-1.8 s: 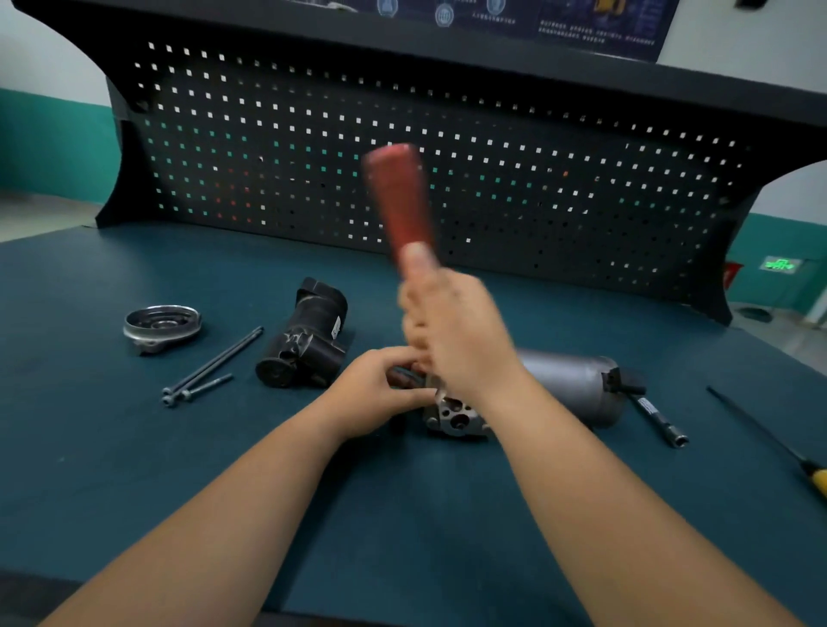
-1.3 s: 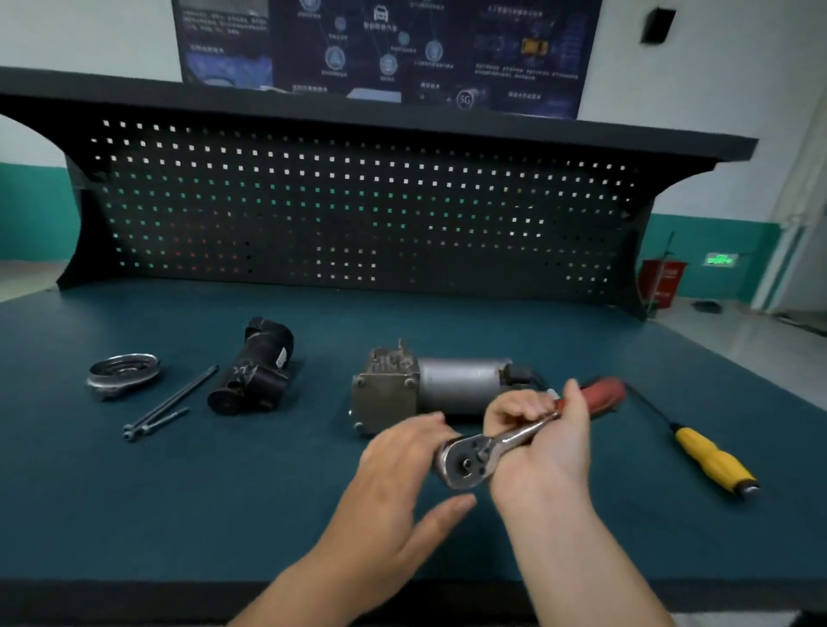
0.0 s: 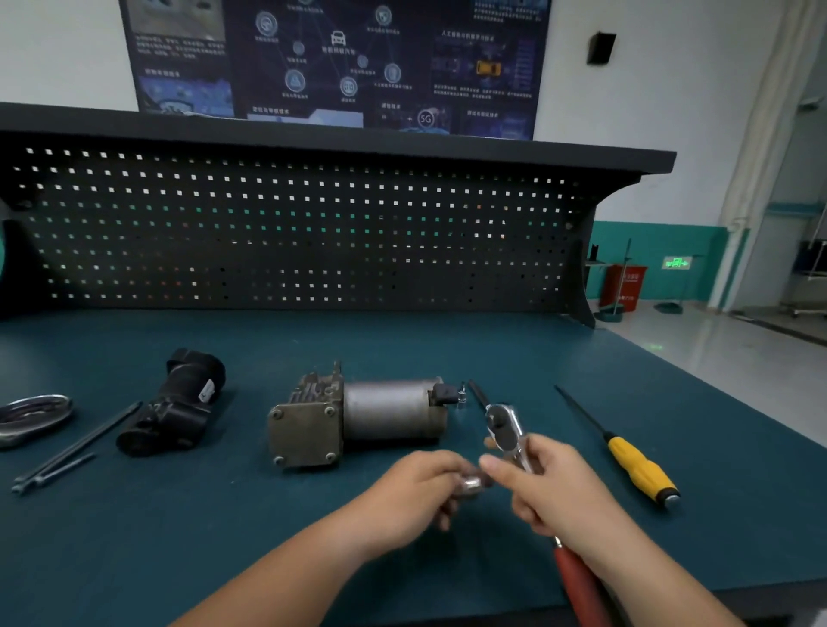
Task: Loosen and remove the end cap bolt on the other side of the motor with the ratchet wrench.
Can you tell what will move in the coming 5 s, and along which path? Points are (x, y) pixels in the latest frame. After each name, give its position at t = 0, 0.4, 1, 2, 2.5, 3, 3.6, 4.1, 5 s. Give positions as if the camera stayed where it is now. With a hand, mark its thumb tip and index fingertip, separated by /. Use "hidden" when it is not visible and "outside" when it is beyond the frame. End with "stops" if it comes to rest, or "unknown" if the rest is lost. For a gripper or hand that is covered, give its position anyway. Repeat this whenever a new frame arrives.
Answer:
red-handled ratchet wrench: (549, 524) (537, 501) (546, 426) (524, 394) (521, 398) (494, 391) (527, 500) (353, 619) outside
short chrome bit socket: (472, 483) (476, 469) (507, 382) (501, 398) (491, 392) stops
chrome socket with pointed bit: hidden hidden hidden hidden hidden hidden (442, 483) (298, 478) (279, 558)
left hand: (458, 472)/(481, 490) (478, 465)/(462, 439) (477, 472)/(480, 450) (484, 478)/(486, 466) (482, 477)/(482, 470) (482, 475)/(483, 470) (458, 494)/(451, 454) (276, 471)/(296, 452) (276, 547)/(288, 532)
right hand: (477, 459)/(490, 462) (480, 486)/(488, 485) (513, 397)/(522, 406) (503, 398)/(508, 393) (483, 381)/(502, 391) (457, 392)/(476, 393) (439, 472)/(459, 481) (386, 453)/(331, 517) (353, 527)/outside

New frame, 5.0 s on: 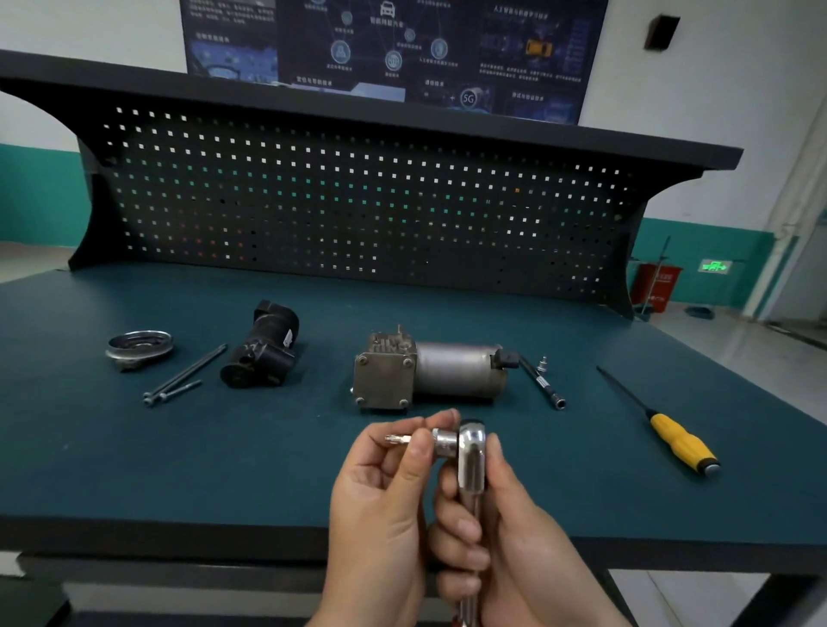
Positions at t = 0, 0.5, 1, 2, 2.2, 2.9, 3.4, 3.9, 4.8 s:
red-handled ratchet wrench: (470, 549) (502, 398) (468, 347) (465, 337) (480, 344) (487, 360) (493, 371) (488, 387) (449, 308)
chrome socket with pointed bit: (435, 442) (381, 410) (386, 361) (386, 397) (393, 399) (397, 399) (396, 399) (400, 399) (390, 387)
left hand: (448, 427)/(429, 431) (382, 414)/(411, 429) (383, 358)/(404, 365) (417, 388)/(407, 347) (421, 387)/(407, 348) (420, 384)/(407, 354) (427, 394)/(407, 352) (428, 394)/(407, 351) (420, 392)/(405, 352)
right hand: (487, 429)/(441, 496) (392, 430)/(398, 418) (430, 374)/(437, 377) (513, 295)/(466, 326) (533, 304)/(484, 332) (540, 327)/(496, 343) (553, 344)/(498, 353) (553, 362)/(502, 360) (475, 248)/(439, 298)

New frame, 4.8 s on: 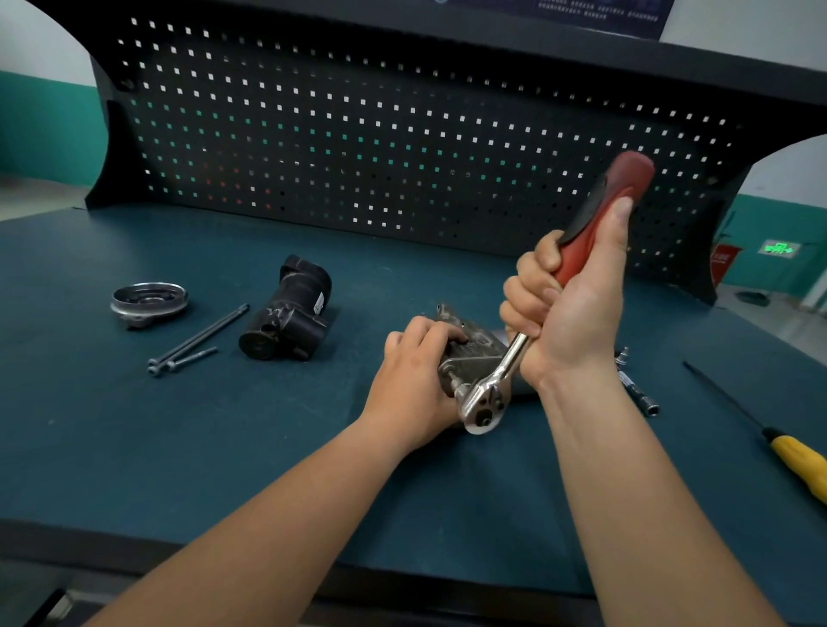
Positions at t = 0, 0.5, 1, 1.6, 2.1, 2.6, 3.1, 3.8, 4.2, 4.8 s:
red-handled ratchet wrench: (558, 284) (465, 267) (559, 297) (567, 340) (354, 359) (577, 334) (569, 322) (431, 317) (493, 301) (567, 326)
left hand: (483, 386)/(466, 333) (467, 393)/(462, 357) (474, 369)/(447, 409) (474, 375)/(460, 405) (452, 375)/(454, 391) (473, 380)/(457, 406) (482, 383)/(465, 422) (471, 378)/(453, 429) (477, 377)/(461, 424) (478, 378)/(473, 423)
right hand: (608, 196)/(549, 268) (445, 163)/(446, 261) (621, 215)/(554, 271) (507, 332)/(549, 295) (373, 395)/(377, 366) (549, 351)/(512, 349) (526, 332)/(541, 305) (455, 360)/(462, 295) (488, 369)/(490, 313) (528, 344)/(545, 329)

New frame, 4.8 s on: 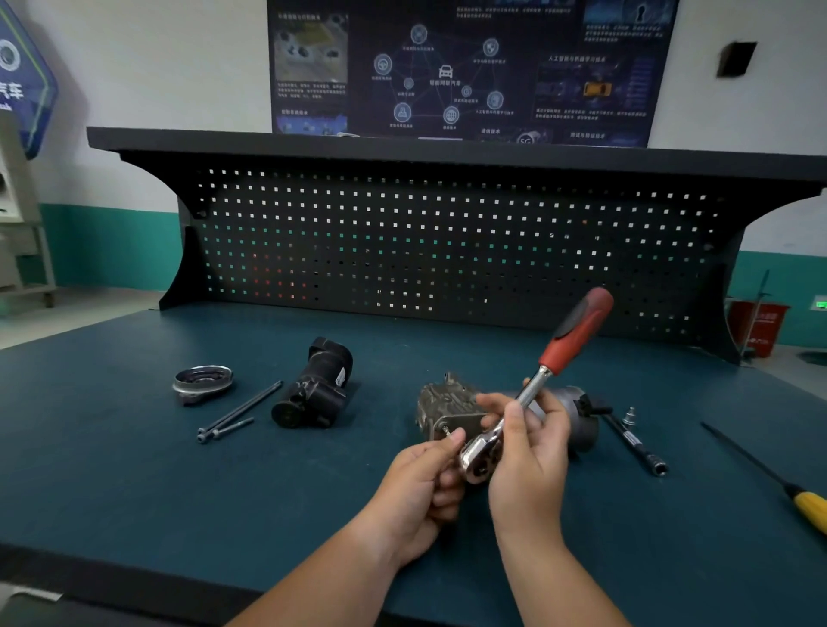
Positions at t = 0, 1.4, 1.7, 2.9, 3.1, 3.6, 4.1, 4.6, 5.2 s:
red-handled ratchet wrench: (536, 381) (519, 363) (490, 363) (468, 367) (469, 366) (447, 372) (440, 377) (542, 381) (478, 362)
right hand: (509, 400)/(519, 385) (499, 399)/(504, 354) (470, 409)/(489, 364) (456, 418)/(466, 364) (453, 415)/(468, 361) (446, 419)/(449, 387) (440, 423)/(443, 389) (505, 405)/(498, 402) (462, 408)/(458, 371)

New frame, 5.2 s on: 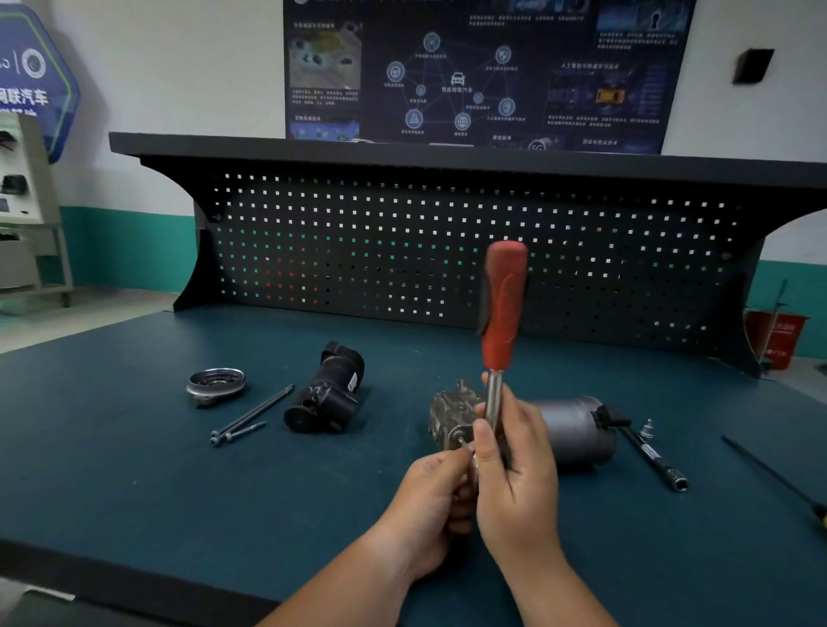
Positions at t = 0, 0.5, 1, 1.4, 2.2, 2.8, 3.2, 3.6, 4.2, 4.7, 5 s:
red-handled ratchet wrench: (496, 371) (476, 382) (554, 382) (480, 388) (511, 384) (518, 391) (403, 438) (572, 404) (563, 392) (556, 387) (568, 389)
left hand: (483, 439)/(462, 479) (491, 446)/(491, 474) (487, 444)/(469, 477) (488, 454)/(476, 484) (483, 443)/(469, 478) (478, 453)/(467, 482) unknown
right hand: (480, 418)/(476, 380) (469, 429)/(457, 398) (522, 406)/(518, 382) (473, 425)/(468, 376) (480, 417)/(482, 383) (480, 424)/(483, 402) (426, 450)/(408, 405) (531, 412)/(531, 400) (521, 419)/(523, 386) (514, 415)/(518, 384) (522, 411)/(521, 394)

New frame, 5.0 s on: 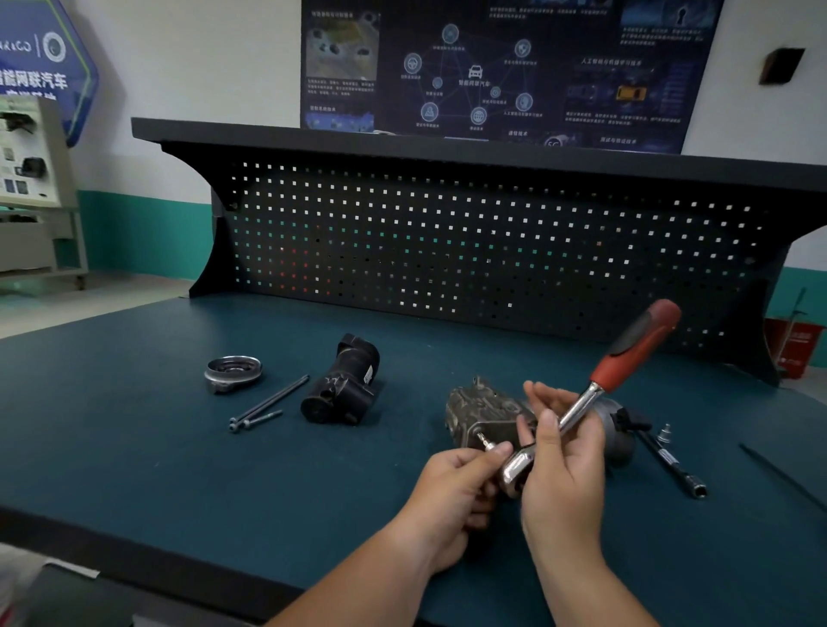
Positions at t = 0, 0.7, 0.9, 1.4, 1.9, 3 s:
red-handled ratchet wrench: (593, 390) (465, 407) (548, 385) (662, 316) (626, 351) (604, 369)
motor with silver cylinder and square end cap: (530, 424) (530, 424) (530, 424) (537, 422) (546, 411) (535, 409)
chrome socket with pointed bit: (488, 445) (487, 446) (486, 446) (573, 397) (541, 417) (511, 418)
left hand: (510, 446)/(500, 478) (490, 438)/(518, 453) (458, 453)/(452, 426) (515, 435)/(509, 390) (479, 391)/(483, 365) (530, 411)/(509, 441)
right hand: (545, 411)/(545, 393) (455, 428)/(447, 404) (504, 407)/(507, 387) (615, 332)/(622, 314) (627, 343)/(599, 365) (620, 354)/(579, 385)

